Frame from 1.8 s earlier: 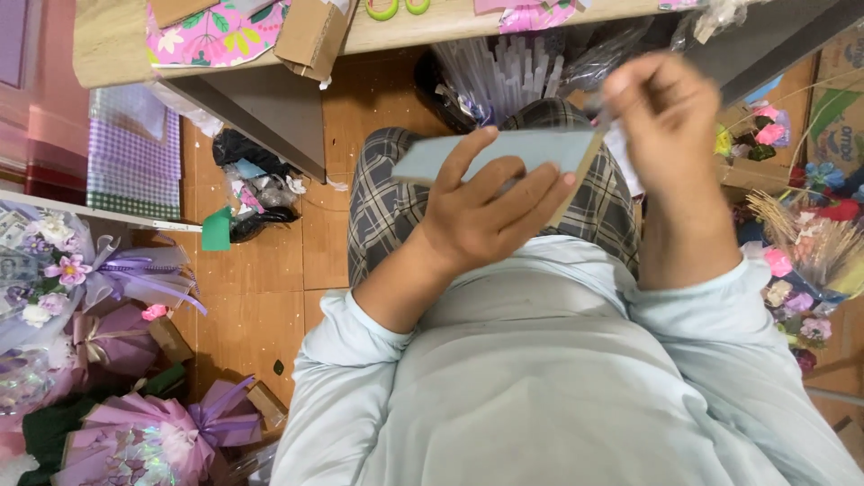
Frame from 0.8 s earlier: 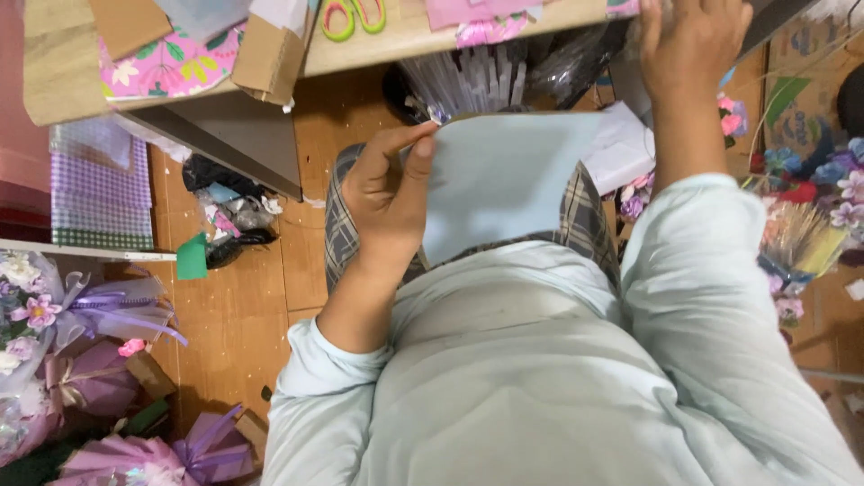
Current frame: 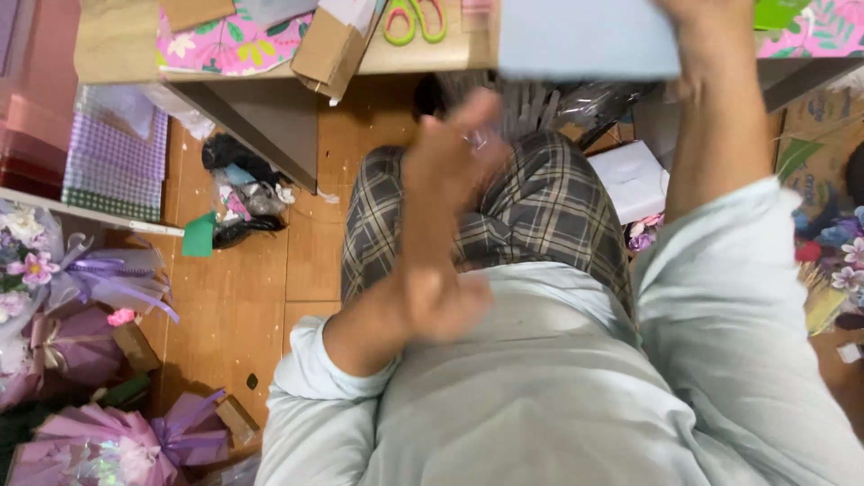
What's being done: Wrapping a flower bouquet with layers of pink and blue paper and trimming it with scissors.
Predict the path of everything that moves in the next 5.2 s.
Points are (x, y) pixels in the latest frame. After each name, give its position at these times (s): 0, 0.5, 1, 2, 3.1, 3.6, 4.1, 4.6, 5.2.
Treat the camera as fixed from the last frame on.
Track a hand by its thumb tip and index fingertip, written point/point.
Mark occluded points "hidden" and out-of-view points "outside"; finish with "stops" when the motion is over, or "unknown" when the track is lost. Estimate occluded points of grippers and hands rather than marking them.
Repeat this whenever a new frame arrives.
light blue paper sheet: (587, 36) (583, 7) outside stops
blue flower bouquet with cardboard handle: (337, 40) (337, 40) (427, 64) (558, 99) (562, 106) (541, 91) (540, 99) (411, 78) (331, 94)
bunch of pink and blue wrapping papers: hidden hidden hidden (628, 27) (630, 30) (581, 32) (571, 43) (399, 27) (239, 27)
left hand: (469, 289)/(489, 163) (455, 456)/(507, 259) unknown

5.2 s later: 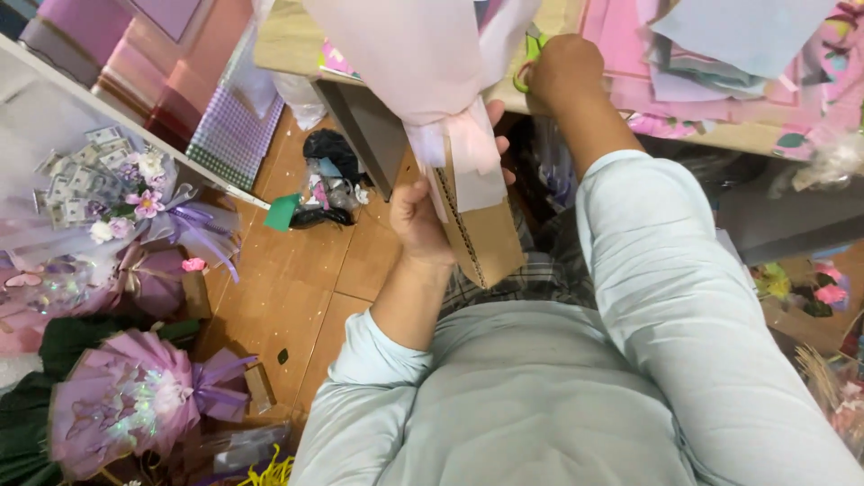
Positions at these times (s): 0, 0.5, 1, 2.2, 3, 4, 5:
green-handled scissors: (532, 54) (584, 129) (636, 284) (620, 280) (614, 265) (591, 258) (542, 83)
blue flower bouquet with cardboard handle: (448, 115) (458, 118) (523, 117) (555, 134) (553, 135) (533, 139) (467, 122)
bunch of pink and blue wrapping papers: (425, 47) (453, 58) (532, 66) (576, 79) (591, 85) (573, 91) (473, 67)
left hand: (425, 177)/(469, 102) (456, 166)/(442, 110) (523, 178)/(484, 97) (553, 199)/(498, 124) (541, 200)/(507, 123) (529, 215)/(510, 143) (480, 178)/(422, 127)
right hand: (531, 74)/(557, 72) (577, 161)/(591, 140) (660, 347)/(625, 299) (634, 352)/(614, 296) (630, 330)/(617, 283) (599, 313)/(597, 278) (549, 68)/(553, 58)

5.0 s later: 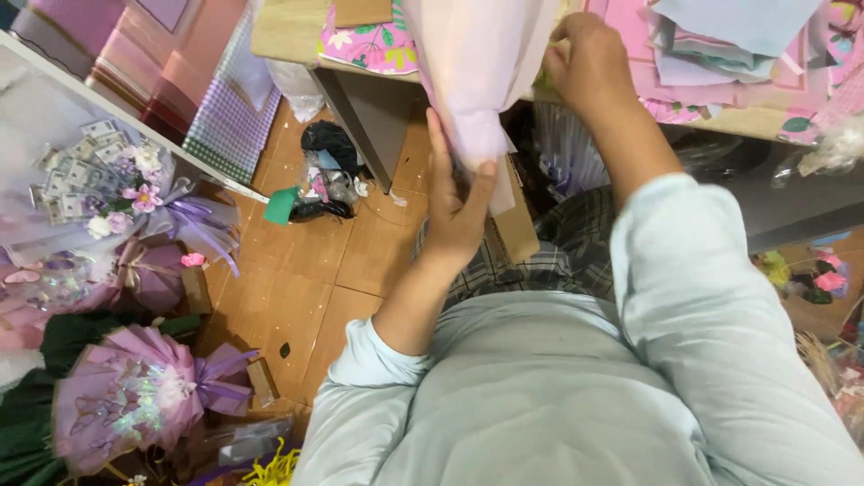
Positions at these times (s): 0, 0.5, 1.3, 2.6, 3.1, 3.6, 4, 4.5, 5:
blue flower bouquet with cardboard handle: (473, 108) (531, 126) (557, 137) (582, 121) (557, 130) (547, 129) (536, 131) (552, 138) (555, 148)
bunch of pink and blue wrapping papers: (479, 51) (536, 72) (578, 77) (720, 94) (690, 102) (678, 106) (670, 108) (701, 116) (781, 125)
left hand: (486, 165)/(427, 114) (548, 189)/(473, 133) (534, 200)/(486, 136) (521, 190)/(526, 144) (555, 193)/(529, 148) (526, 170)/(536, 140) (540, 168)/(559, 144) (556, 188)/(550, 159) (533, 187)/(541, 155)
right hand: (552, 55)/(556, 45) (554, 139)/(564, 139) (609, 139)/(603, 143) (614, 168)/(626, 152) (619, 145)/(661, 107) (663, 141)/(742, 89) (653, 148)/(731, 99) (686, 144)/(797, 88) (762, 134)/outside

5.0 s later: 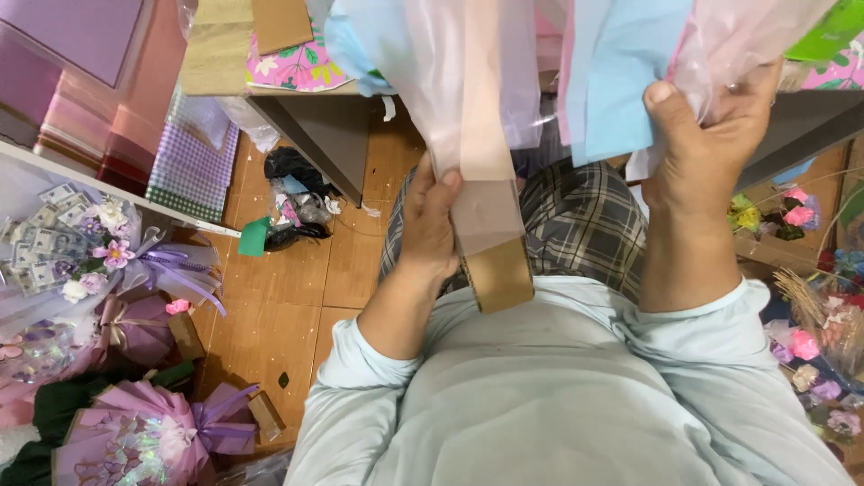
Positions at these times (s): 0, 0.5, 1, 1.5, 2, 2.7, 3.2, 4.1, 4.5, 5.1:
blue flower bouquet with cardboard handle: (466, 128) (344, 102) (430, 1) (398, 42) stops
bunch of pink and blue wrapping papers: (668, 68) (790, 66) (820, 39) (704, 53) (706, 66) (842, 80) (823, 67) (757, 99) (742, 94) outside
translucent pale lavender paper sheet: hidden (688, 91) (693, 116) (635, 144) (635, 177) (577, 120) (630, 178) (603, 244) (582, 256) (589, 244)
left hand: (457, 169)/(463, 137) (346, 136)/(365, 96) (458, 31)/outside (612, 151)/(618, 73) (606, 164)/(598, 159) (530, 189)/(535, 206) (542, 232)/(546, 216) (599, 190)/(582, 195) (582, 193)/(559, 196) (536, 219)/(539, 219)
right hand: (655, 80)/(747, 13) (810, 56)/(851, 7) (804, 76)/(848, 37) (695, 100)/(716, 39) (699, 102)/(743, 49) outside (798, 120)/(820, 58) (779, 113)/outside (754, 114)/outside outside

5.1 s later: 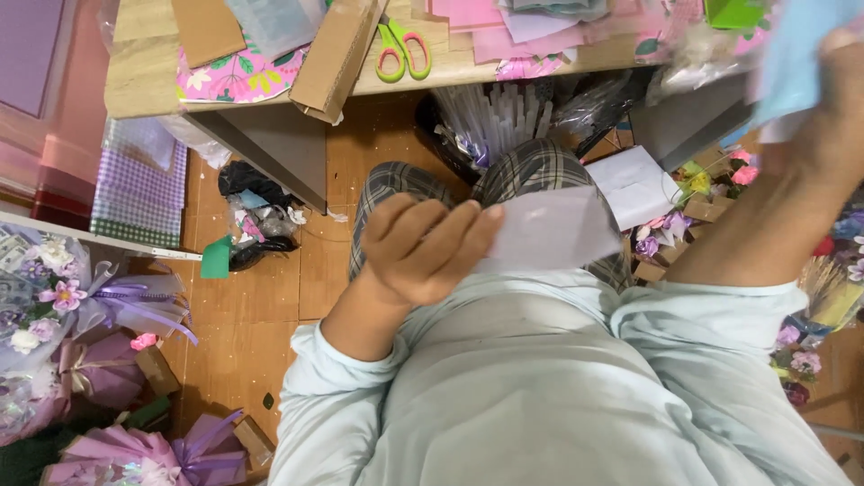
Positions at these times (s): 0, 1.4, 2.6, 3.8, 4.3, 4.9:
bunch of pink and blue wrapping papers: (803, 57) outside (722, 60) (597, 65) (562, 80) (442, 66)
right hand: (819, 43)/(837, 3) outside (720, 93)/(849, 27) (603, 139)/(599, 132) (631, 110)/(622, 110) (798, 60)/(799, 55)

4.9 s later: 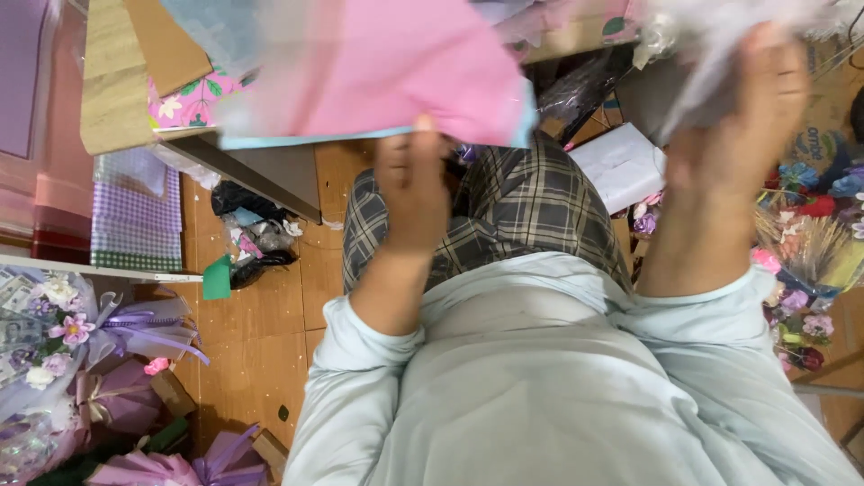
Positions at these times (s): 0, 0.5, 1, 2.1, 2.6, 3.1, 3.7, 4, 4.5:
bunch of pink and blue wrapping papers: (398, 78) (454, 102) (441, 79) (436, 83) (488, 76) (456, 91) (437, 93) stops
left hand: (426, 123)/(448, 141) (464, 158)/(465, 158) (465, 111)/(497, 111) (406, 133)/(422, 103) (458, 134)/(448, 131) (521, 210)/(516, 135) (443, 135)/(470, 101) (447, 133)/(478, 106) (422, 130)/(461, 101)
right hand: (753, 36)/(755, 29) (595, 95)/(608, 105) (505, 142)/(559, 116) (560, 108)/(563, 98) (575, 102)/(579, 100) (519, 137)/(517, 133) (496, 151)/(499, 143) (486, 158)/(495, 144) (504, 145)/(512, 143)

